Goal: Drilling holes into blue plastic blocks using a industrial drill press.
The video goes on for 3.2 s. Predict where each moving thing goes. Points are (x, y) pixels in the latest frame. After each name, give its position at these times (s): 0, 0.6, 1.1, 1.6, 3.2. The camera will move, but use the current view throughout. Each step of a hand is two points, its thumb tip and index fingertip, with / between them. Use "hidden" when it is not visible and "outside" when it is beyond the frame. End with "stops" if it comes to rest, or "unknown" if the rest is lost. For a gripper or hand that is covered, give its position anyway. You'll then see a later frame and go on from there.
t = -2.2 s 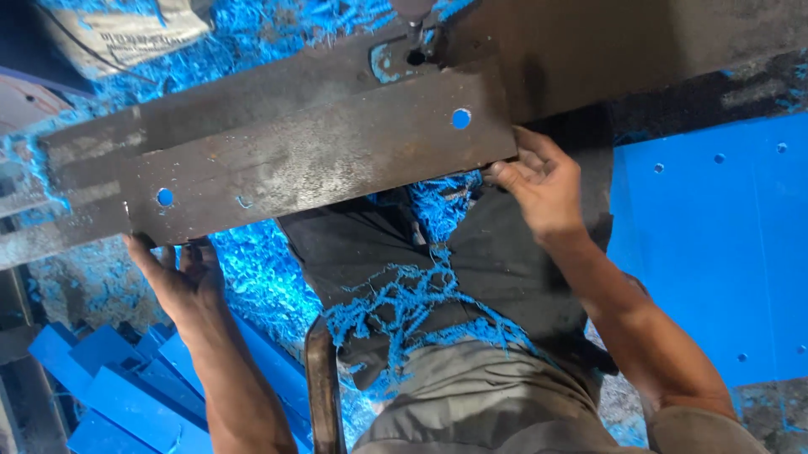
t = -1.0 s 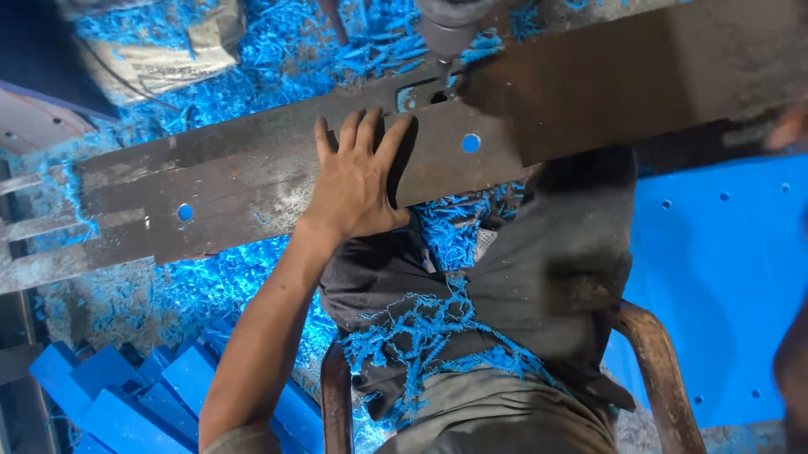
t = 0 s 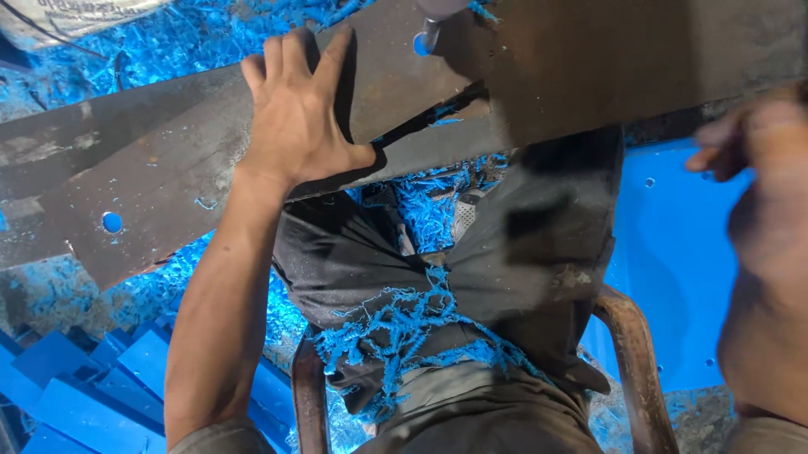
drill press feed handle: hidden (664, 39) (626, 12) outside hidden
left hand: (365, 150)/(342, 26) (364, 153)/(344, 26) (361, 150)/(341, 22) (358, 148)/(326, 25) (260, 37)/(226, 66)
right hand: (760, 157)/(757, 140) (622, 41)/(623, 33) outside/(589, 15) outside unknown

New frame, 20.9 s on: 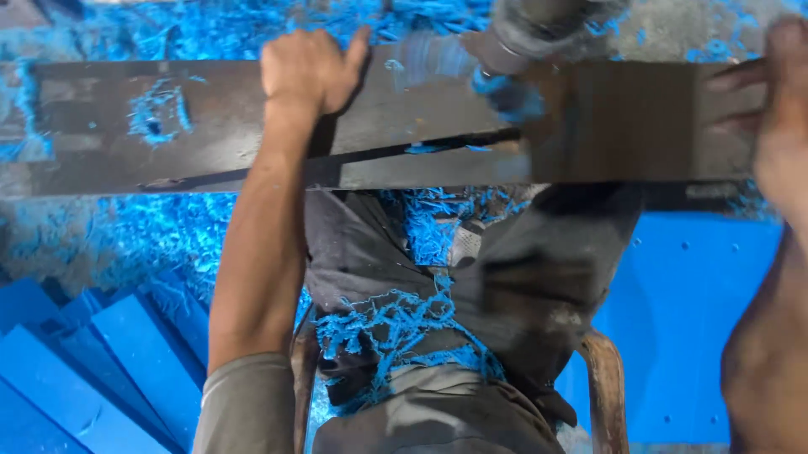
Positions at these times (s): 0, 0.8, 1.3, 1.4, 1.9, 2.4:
rusty metal template plate with two holes: (313, 108) (333, 111) (328, 111) (327, 108) (331, 111) (333, 113)
drill press feed handle: hidden hidden (741, 40) (743, 16) (744, 17) (730, 27)
right hand: (784, 48)/(739, 64) (758, 19)/(741, 75) (722, 15)/(712, 38) (721, 4)/(717, 8) outside/(720, 1) (716, 6)/(702, 32)

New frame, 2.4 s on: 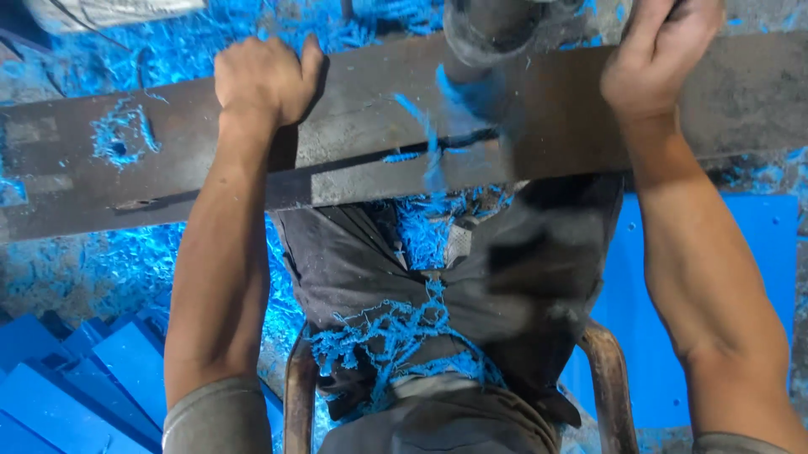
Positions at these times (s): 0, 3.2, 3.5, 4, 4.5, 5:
rusty metal template plate with two holes: (300, 126) (361, 268) (420, 282) (430, 318) (412, 302) (410, 316)
left hand: (315, 39)/(278, 64) (370, 316)/(377, 247) (402, 342)/(423, 269) (440, 371)/(479, 307) (431, 369)/(471, 290) (437, 372)/(485, 307)

